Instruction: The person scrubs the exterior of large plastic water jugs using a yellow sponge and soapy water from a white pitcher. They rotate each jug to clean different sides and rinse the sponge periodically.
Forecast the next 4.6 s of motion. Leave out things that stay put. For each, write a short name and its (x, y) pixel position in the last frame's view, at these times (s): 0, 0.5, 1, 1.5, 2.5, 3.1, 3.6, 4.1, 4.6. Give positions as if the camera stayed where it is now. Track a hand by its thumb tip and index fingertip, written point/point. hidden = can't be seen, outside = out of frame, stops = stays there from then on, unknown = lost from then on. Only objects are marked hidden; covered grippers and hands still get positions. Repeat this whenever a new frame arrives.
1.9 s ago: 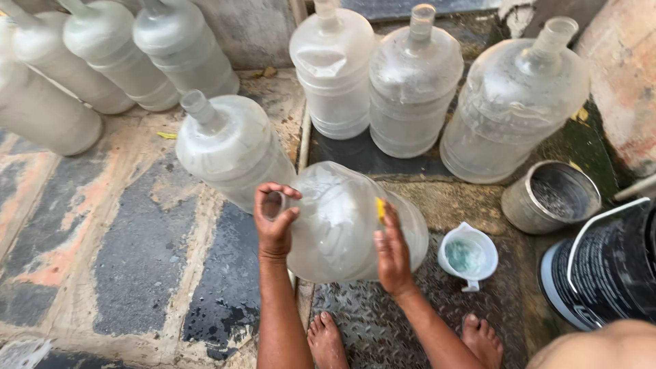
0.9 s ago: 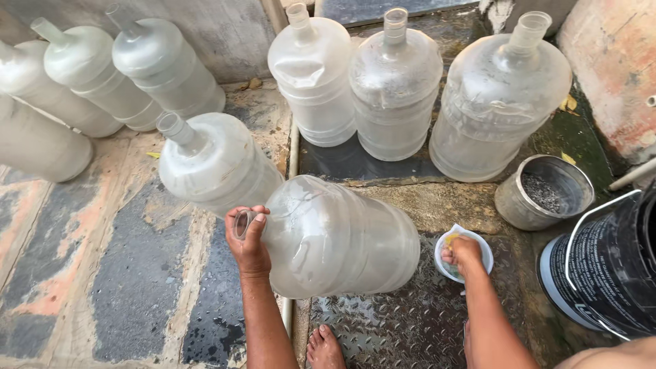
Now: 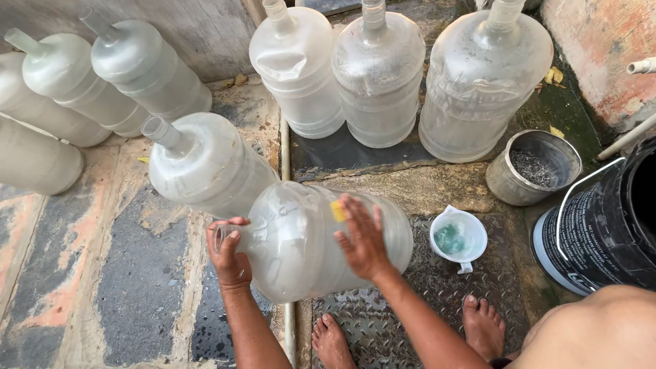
large clear plastic water jug: (323, 240) (343, 213) (357, 197) (317, 214) (315, 216) (318, 215) (317, 213) (335, 207) (352, 200)
small yellow sponge: (337, 211) (405, 213) (468, 215) (446, 234) (342, 224) (344, 224) (362, 209) (380, 193) (398, 177)
left hand: (236, 236)/(225, 223) (355, 165)/(330, 155) (374, 162)/(340, 154) (236, 208)/(222, 209) (231, 208)/(217, 211) (238, 202)/(222, 206) (240, 200)/(224, 206) (287, 186)/(264, 188) (338, 172)/(306, 174)
right hand: (337, 238)/(342, 206) (355, 220)/(371, 181) (460, 209)/(460, 199) (437, 213)/(436, 213) (333, 228)/(333, 219) (340, 226)/(336, 218) (340, 224)/(335, 219) (451, 236)/(452, 233) (394, 203)/(394, 186)

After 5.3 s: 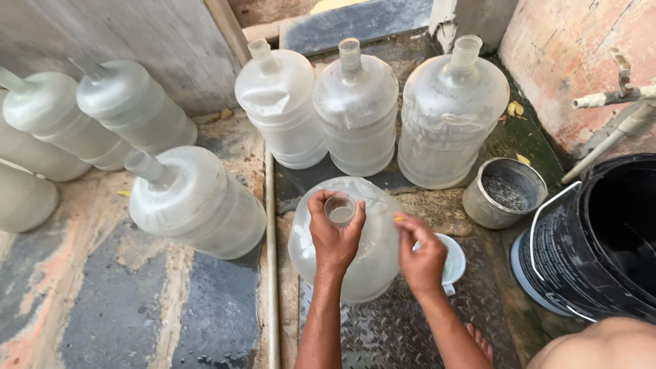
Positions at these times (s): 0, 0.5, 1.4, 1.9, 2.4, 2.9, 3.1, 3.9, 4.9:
large clear plastic water jug: (345, 241) (344, 239) (347, 236) (338, 239) (360, 248) (300, 246) (306, 260) (404, 133) (364, 89)
small yellow sponge: (398, 218) (438, 231) hidden hidden (386, 183) (418, 156) (436, 142) (580, 21) hidden
left hand: (361, 203)/(331, 192) (364, 202)/(334, 190) (370, 205)/(338, 193) (352, 202)/(334, 193) (364, 256)/(360, 230) (208, 283)/(177, 278) (203, 250)/(179, 242) (340, 245)/(323, 216) (348, 208)/(330, 185)
right hand: (398, 225)/(398, 217) (447, 226)/(443, 227) (427, 255)/(431, 256) (347, 248)/(359, 215) (396, 187)/(382, 181) (399, 219)/(384, 220) (406, 213)/(395, 217) (595, 14)/(585, 22) (339, 206)/(324, 197)

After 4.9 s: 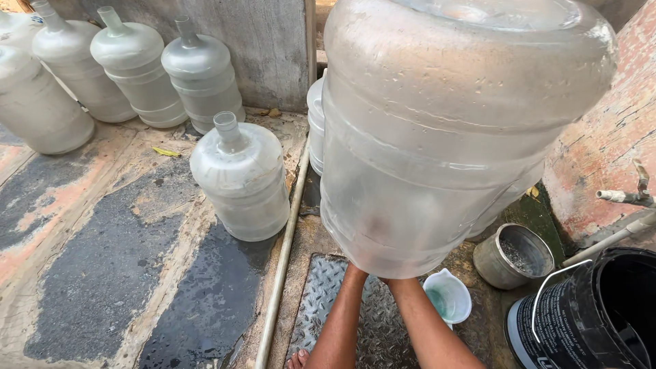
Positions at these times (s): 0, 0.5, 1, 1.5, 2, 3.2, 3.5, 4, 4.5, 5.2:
large clear plastic water jug: (441, 128) (397, 248) (402, 249) (389, 239) (396, 244) (393, 248) (403, 251) (391, 247) (409, 245) (397, 242)
small yellow sponge: hidden hidden hidden (451, 266) (403, 182) (376, 238) (381, 236) (409, 259) (418, 196) (407, 260)
left hand: (393, 224)/(378, 200) (335, 214)/(350, 202) (360, 222)/(359, 191) (351, 209)/(335, 185) (360, 209)/(351, 185) (348, 214)/(342, 192) (362, 216)/(356, 195) (354, 214)/(348, 193) (398, 251)/(387, 225) (381, 241)/(371, 221)
right hand: (386, 219)/(371, 208) (468, 231)/(454, 224) (435, 286)/(450, 281) (456, 249)/(451, 253) (395, 228)/(386, 192) (404, 270)/(374, 244) (391, 232)/(382, 222) (414, 258)/(406, 247) (420, 201)/(418, 192) (426, 252)/(412, 245)

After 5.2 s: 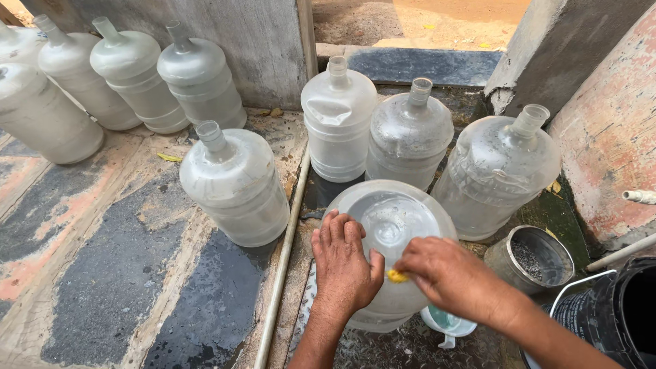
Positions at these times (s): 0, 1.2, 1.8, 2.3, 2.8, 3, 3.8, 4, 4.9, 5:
large clear plastic water jug: (387, 254) (405, 260) (399, 258) (401, 258) (402, 253) (393, 253) (402, 258) (407, 261) (389, 259) (392, 256)
small yellow sponge: (398, 275) (405, 229) (406, 198) (376, 237) (382, 219) (390, 230) (405, 214) (409, 210) (405, 197) (378, 208)
left hand: (370, 254)/(359, 231) (378, 261)/(368, 217) (374, 259)/(360, 212) (377, 256)/(361, 208) (375, 255)/(360, 207) (373, 251)/(359, 205) (381, 257)/(366, 207) (385, 261)/(372, 208) (362, 254)/(349, 205) (361, 254)/(348, 205)
right hand: (418, 266)/(403, 259) (416, 241)/(415, 236) (405, 212)/(406, 203) (390, 231)/(382, 222) (399, 226)/(392, 219) (396, 239)/(393, 232) (406, 216)/(398, 197) (400, 219)/(398, 188) (391, 230)/(389, 186) (382, 256)/(373, 212)

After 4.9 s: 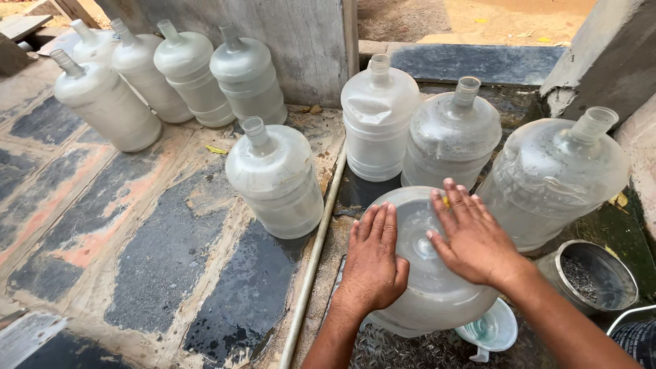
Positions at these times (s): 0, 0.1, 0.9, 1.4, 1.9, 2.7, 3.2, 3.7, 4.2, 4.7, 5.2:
large clear plastic water jug: (425, 262) (428, 260) (410, 249) (427, 258) (418, 265) (380, 215) (400, 247) (394, 242) (389, 242) (391, 245) (410, 235)
small yellow sponge: (446, 201) (417, 211) (463, 197) (429, 188) (437, 204) (448, 224) (457, 227) (467, 231) (478, 235) (434, 212) (444, 241)
left hand: (397, 256)/(386, 206) (396, 255)/(386, 205) (404, 252)/(383, 207) (469, 328)/(468, 265) (339, 223)/(348, 227) (314, 228)/(331, 212) (335, 229)/(345, 223) (426, 222)/(405, 201) (417, 213)/(393, 193) (426, 222)/(407, 198) (436, 228)/(418, 209)
right hand: (429, 234)/(430, 189) (417, 259)/(410, 213) (450, 257)/(450, 210) (422, 244)/(418, 201) (476, 212)/(467, 210) (454, 223)/(443, 219) (446, 254)/(438, 249) (471, 272)/(479, 269) (472, 225)/(477, 201) (425, 234)/(437, 211) (433, 259)/(450, 236)

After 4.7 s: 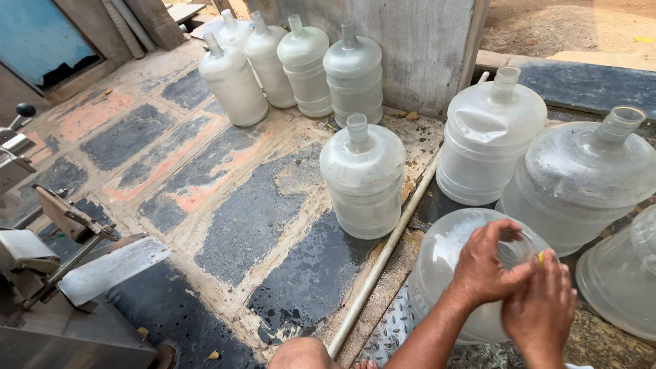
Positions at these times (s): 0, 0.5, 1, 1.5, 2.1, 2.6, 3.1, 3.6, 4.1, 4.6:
large clear plastic water jug: (480, 279) (507, 275) (422, 294) (426, 308) (447, 305) (476, 300) (460, 301) (444, 311) (429, 305) (435, 305)
small yellow sponge: (541, 257) (550, 294) (522, 307) (505, 305) (454, 278) (513, 279) (461, 276) (454, 276) outside (528, 303)
left hand: (533, 266)/(514, 232) (545, 278)/(526, 249) (358, 251)/(329, 236) (361, 257)/(339, 240) (372, 244)/(343, 233) (431, 258)/(403, 240) (370, 256)/(356, 248) (349, 253)/(338, 251) (345, 249)/(342, 249) (339, 264)/(343, 261)
right hand: (524, 279)/(545, 257) (530, 311)/(559, 291) (492, 300)/(507, 288) (493, 302)/(502, 292) (459, 310)/(458, 276) (523, 295)/(506, 270) (466, 309)/(478, 278) (448, 310)/(453, 282) outside (493, 308)/(502, 298)

